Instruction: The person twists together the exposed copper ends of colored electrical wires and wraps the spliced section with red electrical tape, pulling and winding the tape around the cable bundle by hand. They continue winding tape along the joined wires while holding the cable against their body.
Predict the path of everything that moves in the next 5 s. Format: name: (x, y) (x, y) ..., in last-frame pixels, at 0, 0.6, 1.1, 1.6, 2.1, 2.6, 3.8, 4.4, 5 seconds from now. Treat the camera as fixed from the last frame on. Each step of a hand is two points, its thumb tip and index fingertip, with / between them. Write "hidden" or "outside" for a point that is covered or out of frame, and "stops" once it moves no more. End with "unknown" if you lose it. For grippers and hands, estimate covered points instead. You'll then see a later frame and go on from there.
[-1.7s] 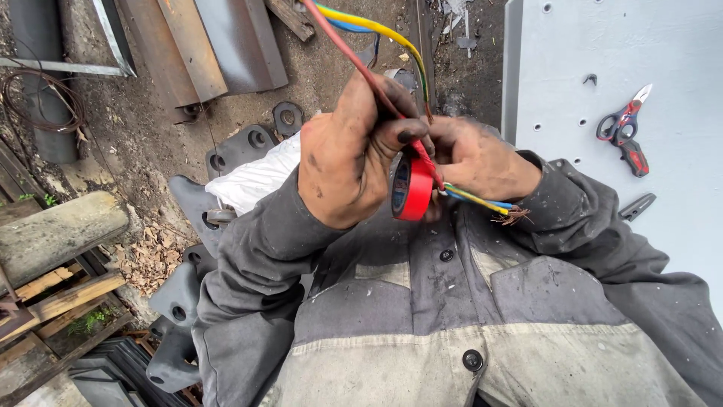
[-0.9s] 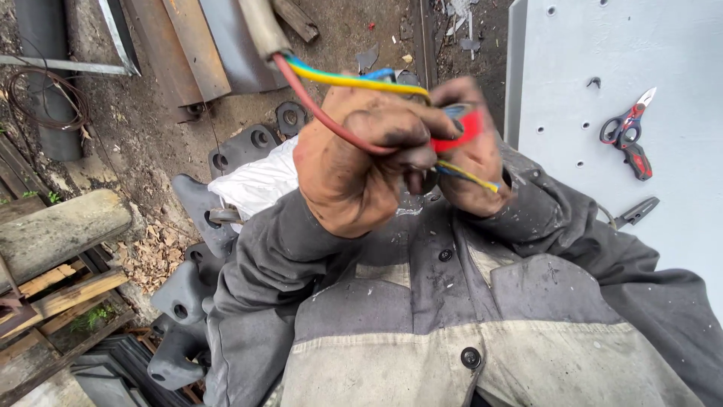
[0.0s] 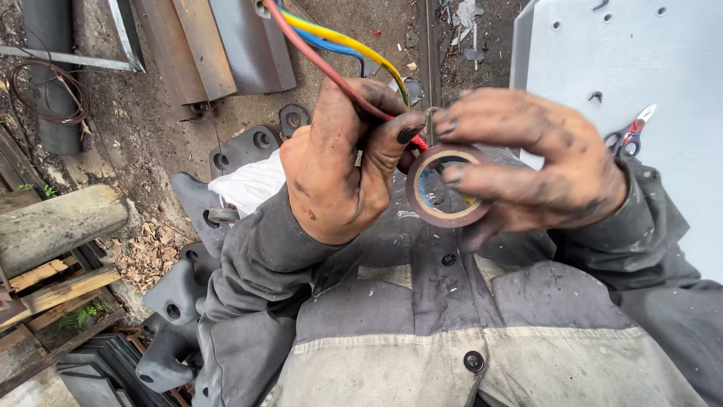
red electrical tape roll: (448, 187) (424, 205) (425, 151) (381, 176) (335, 203) (367, 138) (353, 205) (398, 135) (353, 223)
spliced cable with colored wires: (416, 138) (383, 144) (372, 190) (350, 144) (297, 142) (304, 176) (314, 144) (347, 164) (347, 148)
left hand: (402, 117)/(395, 100) (400, 164)/(393, 157) (396, 205)/(381, 185) (329, 166)/(321, 142) (308, 157)/(295, 141) (323, 182)/(302, 170) (327, 151)/(317, 142) (368, 169)/(351, 147) (359, 161)/(336, 117)
right hand: (472, 236)/(464, 176) (448, 221)/(439, 210) (414, 133)/(410, 129) (354, 153)/(345, 143) (378, 236)/(351, 209) (380, 148)/(366, 128) (383, 192)/(364, 194) (377, 150)/(385, 123) (405, 160)/(384, 138)

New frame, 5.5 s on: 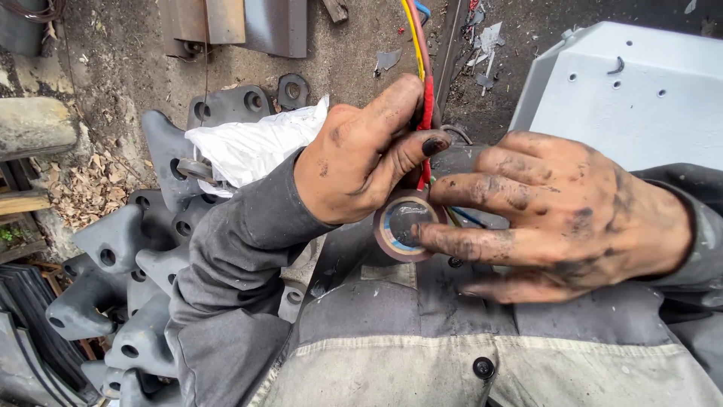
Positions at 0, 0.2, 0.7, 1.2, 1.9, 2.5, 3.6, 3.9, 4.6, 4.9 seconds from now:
red electrical tape roll: (408, 226) (444, 214) (485, 179) (429, 165) (370, 150) (462, 175) (442, 162) (386, 148) (376, 180) (437, 164)
spliced cable with colored wires: (427, 122) (433, 118) (447, 137) (418, 126) (403, 144) (422, 147) (416, 149) (404, 139) (398, 218) (399, 168)
left hand: (435, 143)/(440, 98) (443, 133)/(441, 126) (435, 191)/(434, 169) (389, 178)/(400, 173) (391, 191)/(386, 178) (391, 201)/(398, 190) (391, 201)/(414, 192) (399, 183)/(396, 168) (391, 203)/(397, 181) (393, 185)/(393, 177)
right hand: (468, 279)/(426, 224) (470, 224)/(467, 202) (476, 192)/(491, 168) (461, 179)/(440, 163) (418, 148)/(407, 125) (481, 194)/(470, 171) (466, 176)/(458, 157) (433, 155)/(427, 131) (401, 208)/(404, 184) (461, 174)/(449, 158)

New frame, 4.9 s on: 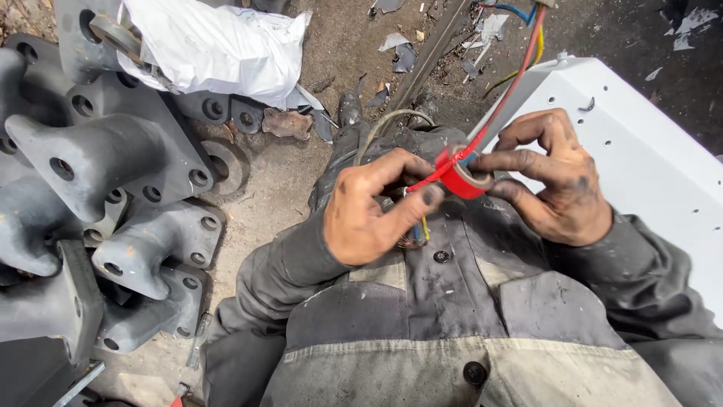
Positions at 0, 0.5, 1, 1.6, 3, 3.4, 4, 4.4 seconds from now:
red electrical tape roll: (463, 172) (393, 123) (451, 180) (389, 119) (351, 117) (421, 181) (366, 133) (390, 171)
spliced cable with colored wires: (438, 173) (424, 151) (421, 167) (407, 162) (389, 132) (385, 162) (399, 155) (372, 142)
left hand: (427, 189)/(427, 179) (409, 168)/(408, 172) (406, 192)/(413, 174) (393, 169)/(395, 176) (382, 168)/(380, 167) (373, 188)/(364, 162) (380, 180)/(378, 182) (355, 185)/(350, 156)
right hand: (484, 191)/(479, 171) (389, 148)/(418, 122) (469, 213)/(464, 184) (375, 152)/(425, 126) (365, 136)/(389, 127) (439, 208)/(449, 182) (365, 168)/(394, 111) (415, 197)/(416, 169)

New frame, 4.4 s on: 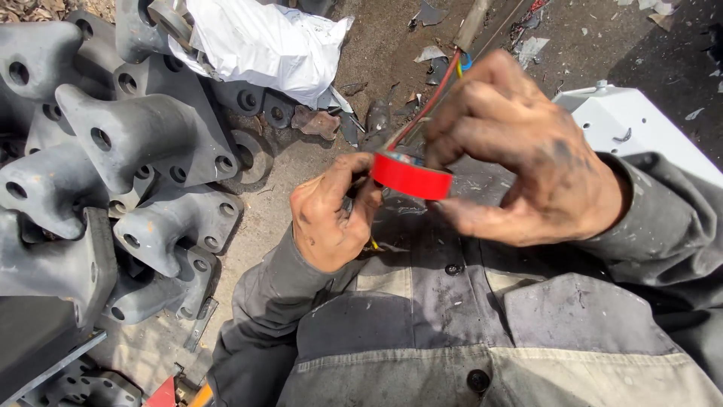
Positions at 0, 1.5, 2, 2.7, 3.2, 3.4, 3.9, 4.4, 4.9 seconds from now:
red electrical tape roll: (411, 175) (436, 197) (378, 134) (437, 203) (374, 138) (369, 142) (456, 198) (382, 122) (412, 51)
spliced cable with colored wires: (393, 145) (413, 189) (405, 187) (395, 184) (442, 31) (473, 41) (412, 192) (368, 120) (396, 98)
left hand: (372, 187)/(370, 157) (405, 213)/(409, 192) (386, 179)/(393, 191) (398, 205)/(405, 177) (391, 186)/(394, 191) (395, 199)/(395, 190) (408, 218)/(416, 188) (361, 135)/(359, 119) (395, 64)/(382, 48)
right hand: (435, 204)/(439, 175) (466, 220)/(458, 200) (370, 159)/(407, 136) (468, 200)/(449, 196) (364, 173)/(404, 139) (392, 171)/(402, 153) (472, 188)/(464, 188) (470, 157)/(467, 150) (444, 149)/(434, 134)

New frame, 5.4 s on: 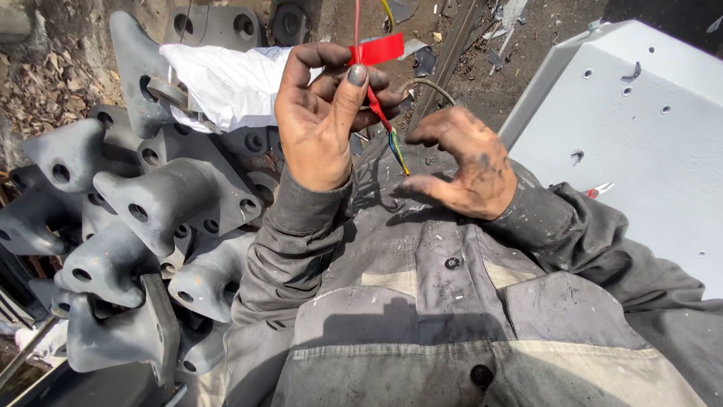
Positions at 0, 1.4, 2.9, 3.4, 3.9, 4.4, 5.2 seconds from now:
red electrical tape roll: (378, 50) (461, 44) (515, 34) (528, 35) (523, 43) (544, 23) (486, 59)
spliced cable with colored wires: (375, 104) (438, 109) (492, 99) (489, 100) (490, 94) (510, 90) (450, 114)
left hand: (359, 77)/(341, 55) (458, 173)/(464, 160) (499, 153)/(498, 140) (494, 162)/(501, 149) (512, 167)/(517, 141) (494, 139)/(493, 128) (451, 169)/(447, 164)
right hand: (405, 177)/(415, 140) (498, 164)/(501, 157) (568, 146)/(553, 112) (526, 153)/(533, 140) (510, 157)/(520, 154) (514, 158)/(523, 151) (560, 71)/(540, 57)

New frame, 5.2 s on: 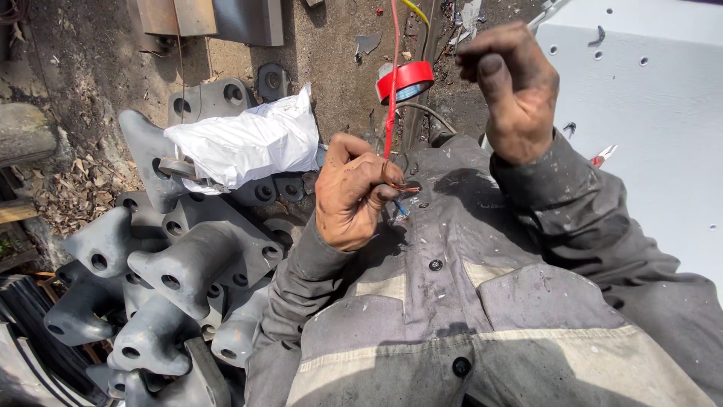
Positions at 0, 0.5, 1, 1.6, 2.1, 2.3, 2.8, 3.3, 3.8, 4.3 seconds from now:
red electrical tape roll: (404, 83) (356, 95) (408, 73) (433, 80) (439, 83) (449, 85) (438, 86) (463, 99) (458, 95) (456, 86)
spliced cable with colored wires: (389, 136) (349, 143) (371, 118) (414, 122) (417, 123) (424, 123) (419, 121) (434, 132) (426, 126) (427, 125)
left hand: (401, 183)/(400, 179) (361, 201)/(357, 195) (400, 168)/(398, 146) (421, 167)/(421, 167) (442, 179)/(426, 151) (437, 169)/(439, 158) (429, 161)/(424, 151) (438, 174)/(434, 175) (432, 174)/(424, 174) (423, 195)/(399, 168)
right hand: (476, 74)/(460, 66) (381, 92)/(382, 53) (449, 134)/(432, 131) (441, 161)/(432, 148) (450, 162)/(457, 154) (449, 159)/(458, 153) (454, 158)/(460, 149) (486, 151)/(482, 138) (446, 173)/(455, 166) (477, 174)/(482, 163)

